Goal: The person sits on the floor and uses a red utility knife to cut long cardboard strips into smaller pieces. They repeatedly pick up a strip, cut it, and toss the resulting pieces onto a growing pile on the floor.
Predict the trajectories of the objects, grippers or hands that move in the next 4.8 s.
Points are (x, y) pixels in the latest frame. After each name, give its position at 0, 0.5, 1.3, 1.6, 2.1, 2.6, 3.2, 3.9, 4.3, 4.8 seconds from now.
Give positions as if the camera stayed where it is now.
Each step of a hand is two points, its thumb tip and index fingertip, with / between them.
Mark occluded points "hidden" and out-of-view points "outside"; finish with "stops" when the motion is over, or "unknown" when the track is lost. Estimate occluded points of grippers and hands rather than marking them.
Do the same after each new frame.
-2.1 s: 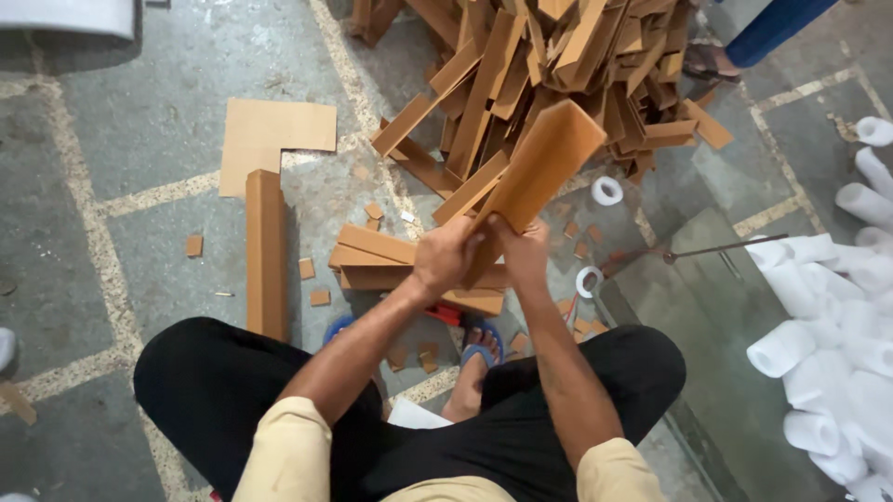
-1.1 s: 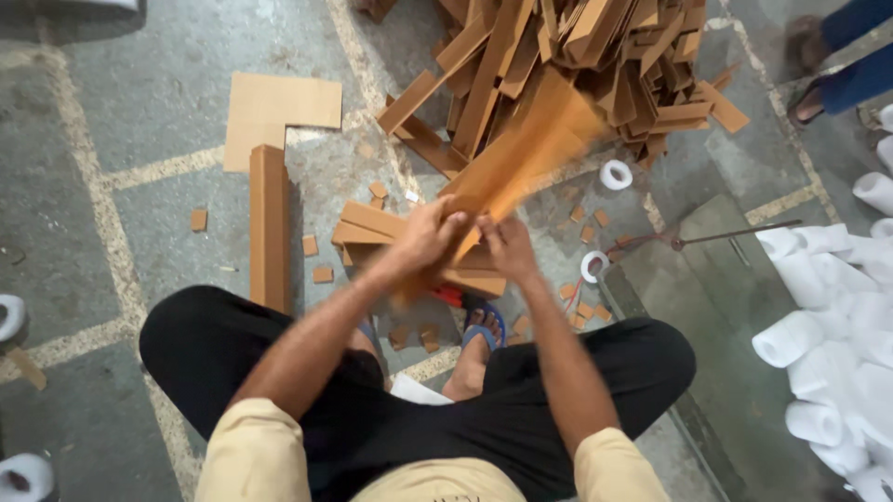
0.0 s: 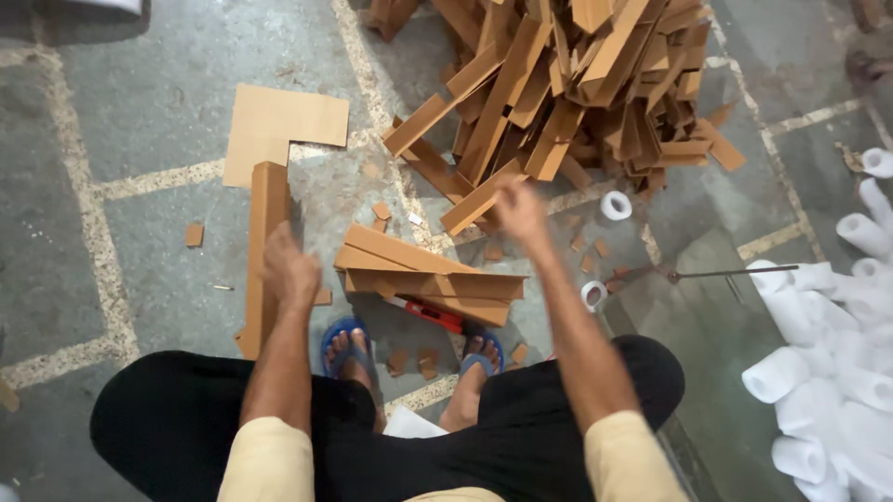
red utility knife: (430, 315) (430, 315) (430, 315) (430, 315) (430, 315) (430, 315) (430, 315) (425, 325) (449, 279) (428, 273)
notched cardboard template strip: (433, 286) (445, 284) (441, 294) (423, 286) (439, 267) (440, 259) (423, 260) (424, 258) (423, 254) (414, 249)
angled brown cardboard strip: (265, 257) (273, 250) (431, 266) (422, 276) (440, 257) (443, 250) (422, 252) (423, 250) (423, 247) (412, 241)
left hand: (317, 247)/(286, 225) (287, 270)/(249, 264) (410, 258)/(398, 247) (352, 264)/(355, 258) (347, 245)/(340, 236) (341, 243)/(336, 230) (405, 252)/(409, 249) (407, 250)/(410, 248) (410, 243)/(410, 241) (410, 244)/(412, 240)
right hand: (498, 192)/(499, 179) (473, 274)/(467, 267) (472, 283)/(470, 277) (478, 280)/(471, 270) (507, 271)/(517, 268) (507, 263)/(515, 262) (429, 328)/(428, 317) (439, 332)/(436, 314) (455, 291)/(458, 281) (434, 287)/(444, 278)

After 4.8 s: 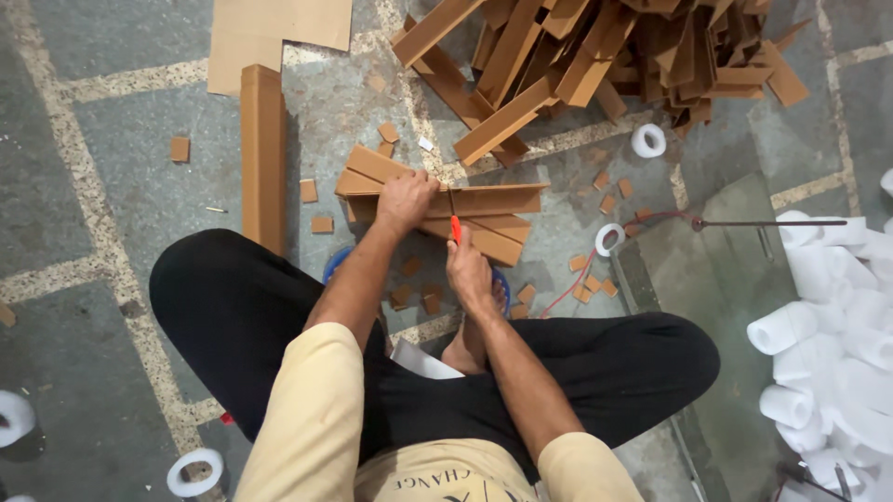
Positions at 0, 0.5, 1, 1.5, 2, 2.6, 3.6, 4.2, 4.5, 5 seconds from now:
red utility knife: (455, 230) (453, 226) (452, 215) (455, 220) (465, 230) (463, 222) (452, 283) (475, 281) stops
notched cardboard template strip: (446, 204) (440, 196) (435, 177) (441, 215) (441, 214) (436, 184) (459, 235) (497, 261) (509, 277) (703, 429)
angled brown cardboard strip: (446, 195) (447, 194) (447, 196) (446, 198) (443, 198) (443, 198) (447, 204) (460, 217) (485, 149) (577, 195)
left hand: (427, 192)/(430, 188) (428, 194)/(430, 190) (433, 195)/(433, 189) (430, 197)/(434, 191) (439, 195)/(441, 188) (442, 199)/(444, 193) (441, 206)/(445, 197) (434, 238)/(447, 222) (441, 232)/(452, 220) (556, 209)/(546, 199)
right hand: (450, 241)/(461, 232) (447, 239)/(461, 235) (448, 226)/(460, 226) (451, 232)/(463, 230) (459, 238)/(472, 236) (459, 235)/(473, 235) (453, 294)/(464, 285) (471, 215)/(467, 210) (517, 174)/(514, 161) (563, 204)/(563, 197)

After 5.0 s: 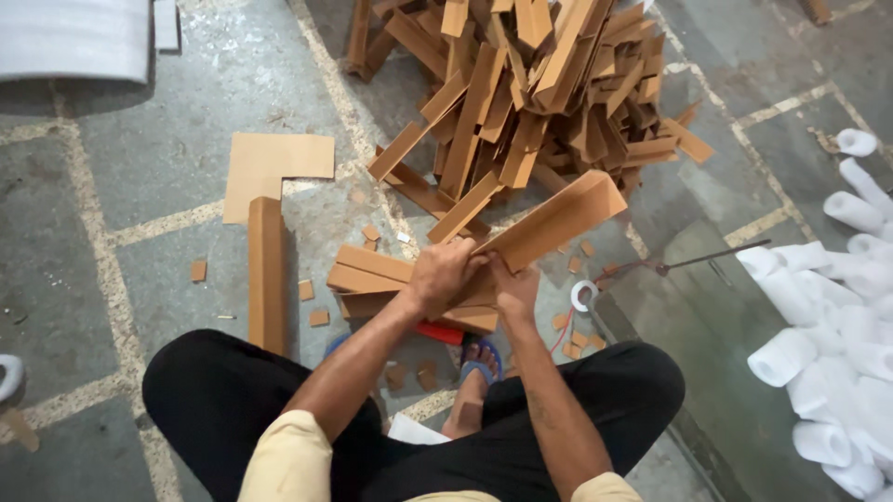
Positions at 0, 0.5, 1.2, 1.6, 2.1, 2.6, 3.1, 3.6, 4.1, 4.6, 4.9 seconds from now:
notched cardboard template strip: (398, 303) (398, 303) (398, 303) (398, 303) (398, 303) (405, 301) (394, 315) (440, 290) (445, 274) (437, 277) (420, 280)
angled brown cardboard strip: (509, 248) (493, 260) (469, 260) (440, 189) (566, 22) (535, 14) hidden hidden hidden hidden hidden
angled brown cardboard strip: (266, 279) (266, 279) (266, 279) (266, 279) (266, 279) (256, 291) (382, 268) (436, 287) (440, 268) (434, 275) (421, 280)
left hand: (483, 259)/(474, 252) (477, 260)/(476, 261) (449, 251)/(450, 248) (427, 207)/(429, 202) (336, 244)/(315, 231) (284, 326)/(249, 325) (378, 272)/(387, 263) (388, 290)/(387, 285) (341, 281)/(332, 273) (343, 285)/(333, 271) (392, 287)/(396, 274)
right hand: (495, 256)/(495, 251) (490, 270)/(486, 263) (484, 296)/(485, 287) (436, 297)/(436, 289) (505, 166)/(523, 148) (451, 301)/(445, 290) (447, 309)/(439, 302) (475, 294)/(471, 281) (489, 289)/(510, 285) (494, 293)/(507, 291) (489, 296)/(503, 293)

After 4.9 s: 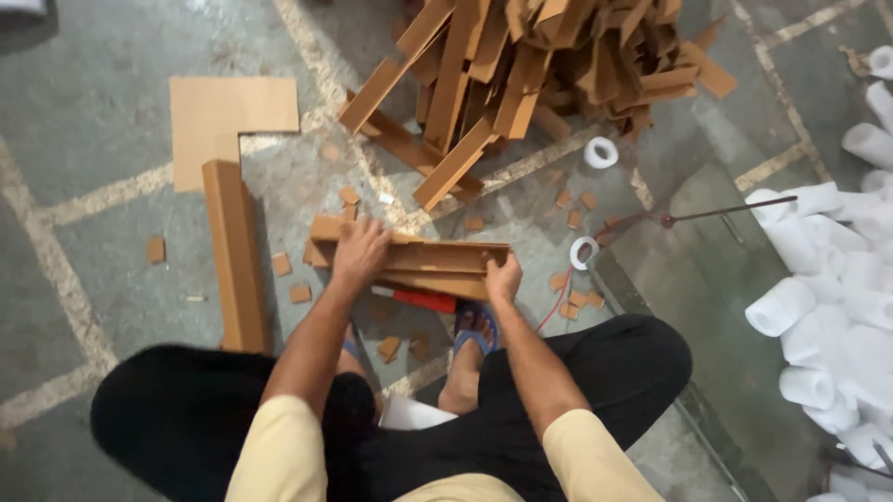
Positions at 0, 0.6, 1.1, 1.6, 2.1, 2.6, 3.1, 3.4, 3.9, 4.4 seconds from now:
red utility knife: (421, 298) (417, 300) (409, 318) (417, 266) (417, 269) (420, 258) (426, 253) (462, 257) (462, 255) (425, 259)
notched cardboard template strip: (414, 257) (402, 258) (406, 255) (405, 249) (406, 248) (410, 242) (427, 248) (421, 235) (426, 238) (413, 241)
angled brown cardboard strip: (414, 248) (390, 251) (394, 249) (393, 243) (392, 240) (396, 230) (432, 238) (438, 225) (445, 229) (407, 229)
left hand: (382, 246)/(385, 231) (383, 249)/(384, 247) (385, 243)/(386, 242) (391, 241)/(392, 238) (393, 240)/(395, 237) (397, 245)/(399, 239) (407, 244)/(414, 235) (402, 228)/(417, 212) (411, 235)/(412, 221) (406, 232)/(409, 230)
right hand: (485, 251)/(500, 248) (418, 320)/(414, 299) (422, 327)/(418, 311) (421, 279)/(429, 265) (419, 284)/(432, 273) (422, 278)/(435, 276) (425, 265)/(435, 262) (449, 272)/(461, 265) (442, 267)/(454, 260) (425, 275)/(437, 264)

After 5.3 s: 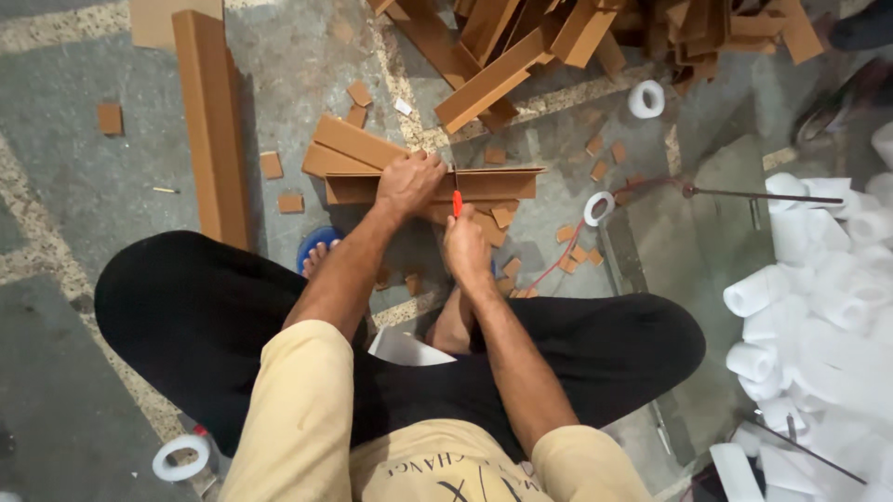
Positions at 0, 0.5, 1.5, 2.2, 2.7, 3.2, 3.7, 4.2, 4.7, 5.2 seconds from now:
red utility knife: (456, 204) (453, 200) (470, 257) stops
notched cardboard template strip: (434, 187) (437, 206) (456, 210) (508, 250) (508, 250) (508, 250) (508, 250) (508, 250) (508, 250) (477, 228)
angled brown cardboard strip: (434, 179) (436, 191) (441, 185) (553, 114) (547, 175) (541, 184) (539, 190) (536, 55) outside hidden
left hand: (435, 179)/(436, 175) (434, 182)/(435, 179) (417, 207)/(433, 185) (530, 189)/(539, 165) (534, 180)/(531, 196) (529, 184)/(522, 182) (521, 182)/(507, 168) (512, 121)/(516, 96) (371, 134)/(352, 113) (276, 193)/(220, 186)
right hand: (451, 219)/(466, 215) (453, 199)/(462, 197) (453, 186)/(449, 182) (556, 171)/(549, 161) (554, 197)/(544, 194) (541, 189)/(530, 188) (527, 194)/(520, 194) (472, 203)/(468, 193) (647, 22)/(649, 22) (490, 208)/(492, 193)

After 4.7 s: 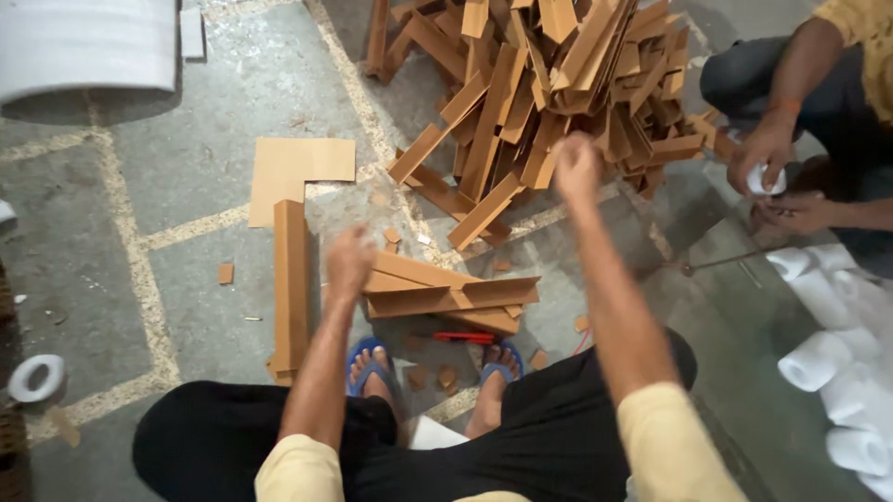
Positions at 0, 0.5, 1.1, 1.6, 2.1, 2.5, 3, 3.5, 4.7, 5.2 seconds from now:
red utility knife: (465, 336) (465, 336) (465, 336) (465, 336) (465, 336) (465, 336) (465, 336) (465, 336) (465, 336) (442, 359)
notched cardboard template strip: (452, 297) (455, 296) (445, 309) (442, 305) (432, 293) (451, 289) (453, 287) (450, 286) (449, 280) (456, 283)
angled brown cardboard strip: (290, 289) (289, 271) (403, 233) (438, 289) (430, 284) (441, 283) (442, 282) (440, 281) (446, 278) (450, 281)
left hand: (373, 240)/(359, 228) (307, 301)/(265, 299) (374, 250)/(381, 229) (410, 293)/(398, 284) (345, 285)/(342, 274) (356, 279)/(355, 273) (358, 278)/(354, 274) (354, 278)/(348, 270) (415, 277)/(418, 275) (429, 281)/(430, 274)
right hand: (556, 141)/(562, 141) (483, 296)/(483, 283) (487, 306)/(476, 296) (490, 301)/(482, 289) (510, 293)/(530, 271) (524, 298)/(528, 288) (520, 298)/(522, 292) (517, 298)/(520, 292) (435, 379)/(429, 361) (459, 360)/(462, 362)

